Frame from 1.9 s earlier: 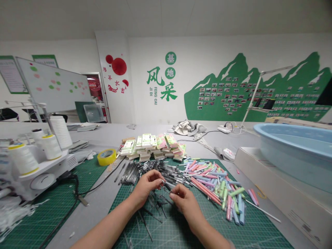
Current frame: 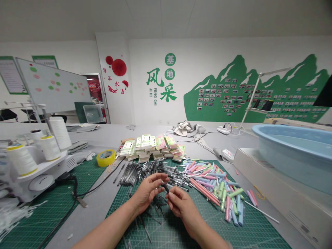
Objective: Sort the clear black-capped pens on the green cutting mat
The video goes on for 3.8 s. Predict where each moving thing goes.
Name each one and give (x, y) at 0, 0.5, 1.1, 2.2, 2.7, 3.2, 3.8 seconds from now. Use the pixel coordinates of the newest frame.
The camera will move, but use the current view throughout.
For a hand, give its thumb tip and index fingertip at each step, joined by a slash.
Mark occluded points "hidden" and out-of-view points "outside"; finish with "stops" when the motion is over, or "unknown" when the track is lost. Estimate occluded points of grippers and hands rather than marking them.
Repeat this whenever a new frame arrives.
clear black-capped pen: (169, 192) (168, 193) (165, 193) (127, 171) hidden hidden hidden
clear black-capped pen: hidden hidden hidden hidden (174, 188) (176, 190) (165, 196)
left hand: (163, 182)/(166, 178) (164, 184)/(165, 183) (166, 183)/(169, 179) (132, 169)/(132, 168) (139, 186)/(142, 188) (139, 189)/(142, 190) (152, 184)/(157, 185)
right hand: (170, 192)/(169, 199) (169, 193)/(169, 201) (166, 194)/(165, 200) (182, 192)/(177, 188) (184, 192)/(179, 189) (188, 195)/(182, 193) (167, 200)/(169, 206)

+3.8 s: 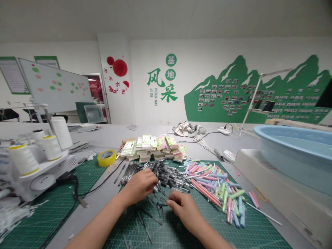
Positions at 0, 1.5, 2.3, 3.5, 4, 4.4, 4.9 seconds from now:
clear black-capped pen: (166, 196) (168, 191) (167, 192) (175, 188) stops
left hand: (153, 184)/(158, 186) (148, 164)/(150, 168) (157, 172)/(159, 176) (144, 196)/(148, 196) (142, 184)/(145, 184) (142, 178)/(145, 179) (138, 176)/(139, 177)
right hand: (168, 201)/(170, 207) (171, 198)/(168, 199) (170, 200)/(167, 199) (176, 192)/(172, 192) (177, 193)/(173, 194) stops

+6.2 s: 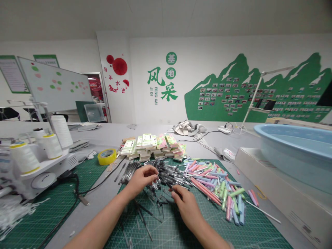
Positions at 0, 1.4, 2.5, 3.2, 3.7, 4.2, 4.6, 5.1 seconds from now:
clear black-capped pen: (172, 188) (169, 189) (124, 170) hidden hidden hidden hidden hidden
left hand: (157, 176)/(157, 175) (162, 183)/(162, 182) (128, 166)/(128, 166) (140, 174)/(142, 173) (141, 175)/(141, 173) (141, 175)/(142, 174) (144, 178)/(148, 178) (144, 179)/(148, 179)
right hand: (174, 192)/(170, 193) (171, 192)/(170, 198) (174, 188)/(173, 189) (176, 194)/(172, 189) (181, 193)/(174, 187) (181, 190)/(176, 189) (184, 190)/(179, 190) (183, 191)/(180, 191)

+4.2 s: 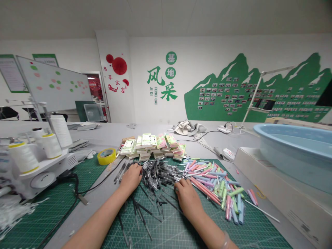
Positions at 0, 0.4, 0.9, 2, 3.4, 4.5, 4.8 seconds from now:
left hand: (140, 175)/(142, 174) (143, 177)/(147, 177) (144, 179)/(147, 179) (147, 170)/(149, 171) (142, 166)/(145, 162) (154, 175)/(155, 173) (157, 178)/(157, 177)

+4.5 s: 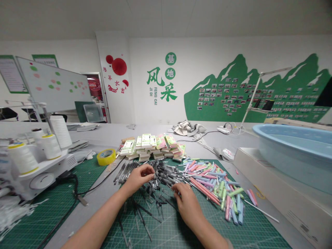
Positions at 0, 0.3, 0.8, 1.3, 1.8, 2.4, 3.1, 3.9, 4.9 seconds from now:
clear black-capped pen: (172, 187) (171, 188) (170, 188) (167, 187) (167, 189) (167, 189) (168, 188) (138, 165) (124, 171)
left hand: (154, 176)/(154, 174) (157, 179)/(157, 177) (159, 183)/(160, 181) (160, 185)/(160, 182) (161, 185)/(161, 183) (161, 182)/(161, 181) (168, 189)/(169, 184) (145, 165)/(144, 162) (127, 167)/(127, 168)
right hand: (179, 195)/(172, 192) (178, 195)/(172, 193) (173, 188)/(172, 197) (170, 190)/(171, 194) (170, 191)/(172, 199) (171, 189)/(169, 201) (172, 188)/(169, 200) (171, 189)/(169, 186) (174, 191)/(171, 187)

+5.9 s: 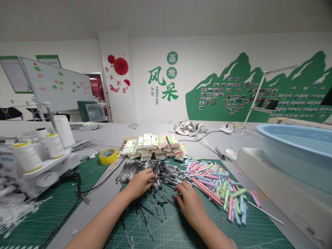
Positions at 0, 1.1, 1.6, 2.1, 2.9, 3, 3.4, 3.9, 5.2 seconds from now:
clear black-capped pen: hidden (158, 180) (150, 173) (150, 169) (157, 171) (148, 163) (153, 170) (153, 169) (148, 176)
left hand: (152, 183)/(157, 182) (160, 183)/(160, 185) (154, 173)/(152, 174) (154, 170)/(154, 172) (158, 172)/(160, 171) (152, 166)/(154, 166) (153, 166)/(154, 167) (155, 167)/(156, 169) (147, 176)/(149, 176)
right hand: (180, 195)/(175, 193) (179, 187)/(173, 180) (178, 181)/(175, 182) (182, 183)/(180, 184) (169, 189)/(166, 183) (169, 190)/(167, 184) (168, 191)/(165, 186) (168, 193)/(165, 187) (176, 179)/(173, 180)

